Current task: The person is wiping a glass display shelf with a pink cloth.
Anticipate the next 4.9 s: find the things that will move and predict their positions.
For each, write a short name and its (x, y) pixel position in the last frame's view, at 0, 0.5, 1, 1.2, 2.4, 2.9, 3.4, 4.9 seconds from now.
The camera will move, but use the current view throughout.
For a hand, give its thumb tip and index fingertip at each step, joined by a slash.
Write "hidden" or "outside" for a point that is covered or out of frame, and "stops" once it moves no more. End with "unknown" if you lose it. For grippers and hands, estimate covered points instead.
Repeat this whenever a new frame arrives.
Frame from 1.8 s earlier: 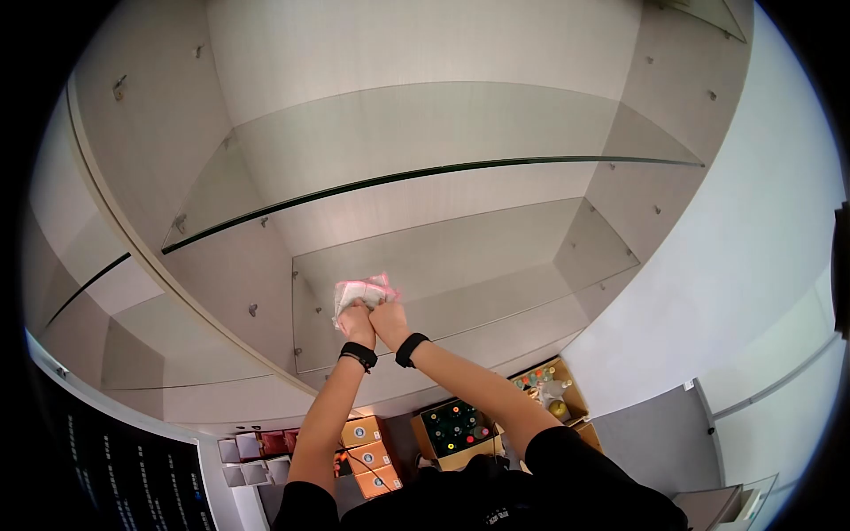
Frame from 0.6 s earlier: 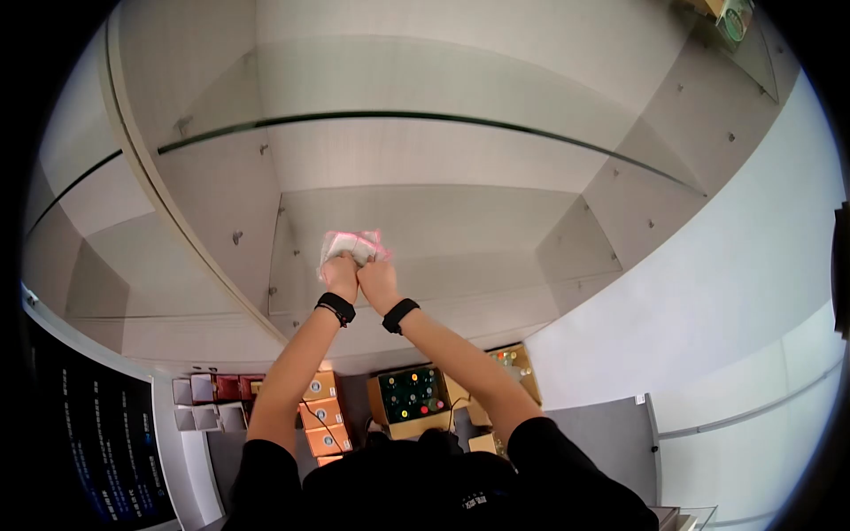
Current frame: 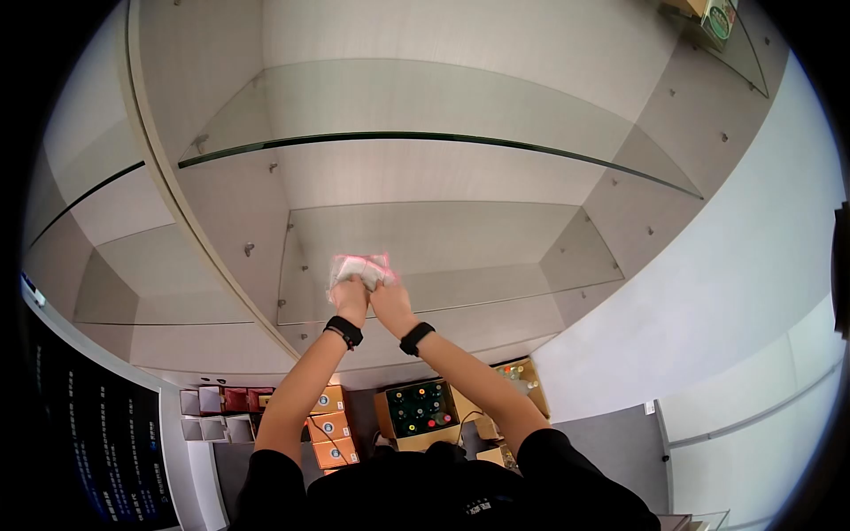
pink and white cloth: (361, 271) (364, 279) (364, 278) (369, 283) (368, 277) (373, 279) (375, 238) (415, 242)
left hand: (360, 288)/(351, 282) (366, 298)/(355, 292) (361, 298)/(354, 291) (363, 300)/(357, 294) (367, 292)/(361, 288) (372, 294)/(366, 292) (377, 247)/(370, 245) (408, 261)/(408, 263)
right hand: (379, 295)/(381, 295) (381, 305)/(382, 306) (380, 305)/(381, 306) (388, 308)/(387, 308) (384, 302)/(386, 303) (392, 301)/(394, 303) (389, 252)/(388, 253) (431, 258)/(431, 258)

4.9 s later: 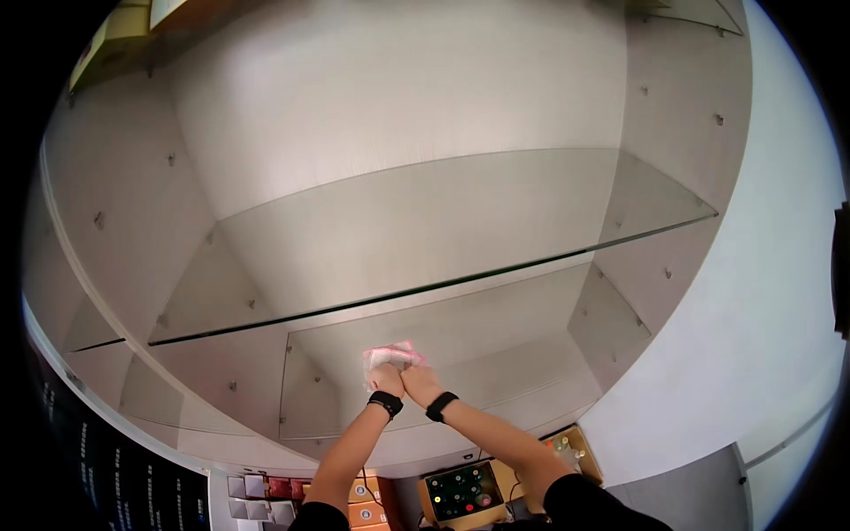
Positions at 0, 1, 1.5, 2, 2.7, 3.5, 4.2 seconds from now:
pink and white cloth: (392, 358) (415, 340) (440, 379) (435, 343) (465, 346) (466, 349) (472, 344)
left hand: (391, 376)/(392, 377) (415, 357)/(413, 358) (441, 399)/(437, 403) (443, 351)/(435, 359) (466, 362)/(466, 366) (468, 367)/(468, 370) (471, 367)/(468, 366)
right hand: (405, 375)/(407, 373) (428, 352)/(426, 355) (462, 407)/(463, 409) (452, 355)/(451, 355) (479, 364)/(481, 362) (483, 364)/(485, 363) (488, 364)/(488, 362)

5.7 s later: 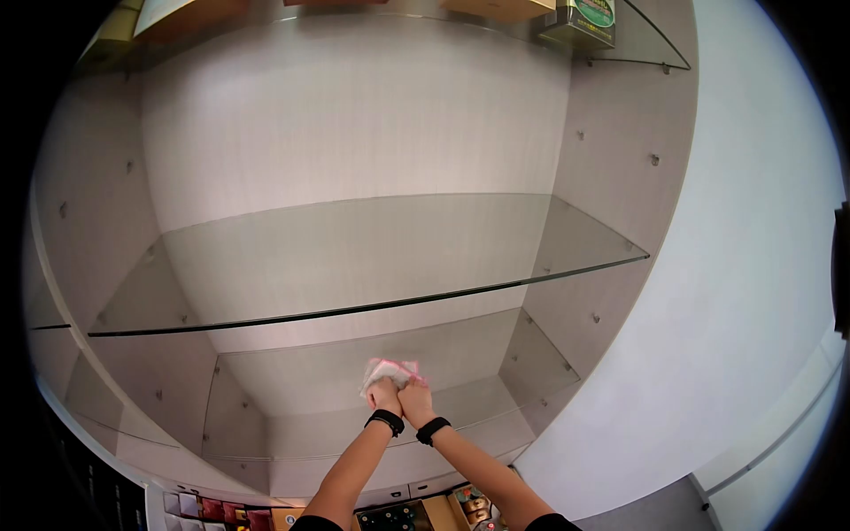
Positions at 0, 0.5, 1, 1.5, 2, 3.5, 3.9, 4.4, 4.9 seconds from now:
right hand: (402, 393)/(406, 390) (405, 399)/(407, 395) stops

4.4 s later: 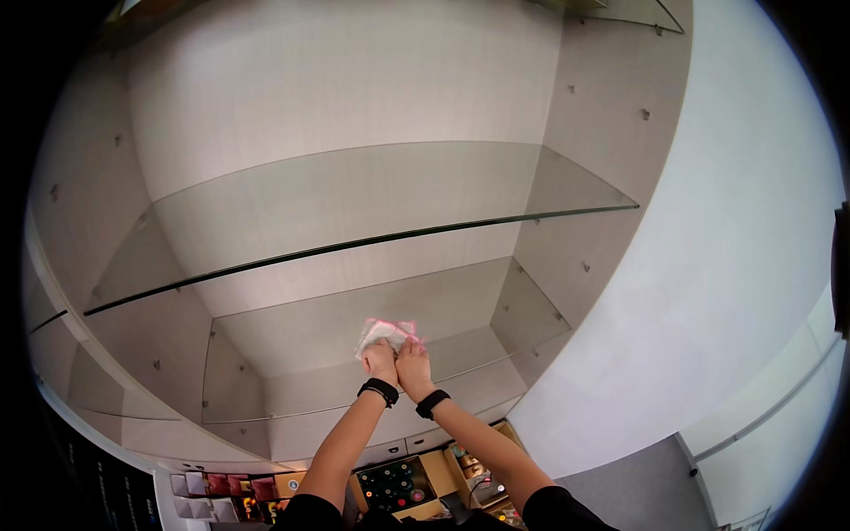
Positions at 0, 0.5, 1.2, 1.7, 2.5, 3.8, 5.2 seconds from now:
pink and white cloth: (386, 333) (386, 333) (386, 331) (384, 316) (388, 320) (329, 357) (308, 337)
left hand: (387, 350)/(377, 344) (386, 350)/(378, 342) (385, 343)/(381, 342) (384, 325)/(381, 326) (388, 334)/(384, 334) (332, 371)/(332, 371) (305, 349)/(302, 348)
right hand: (403, 357)/(408, 342) (401, 354)/(405, 344) (400, 352)/(405, 347) (395, 333)/(399, 328) (401, 336)/(405, 329) (348, 379)/(347, 366) (316, 352)/(323, 340)

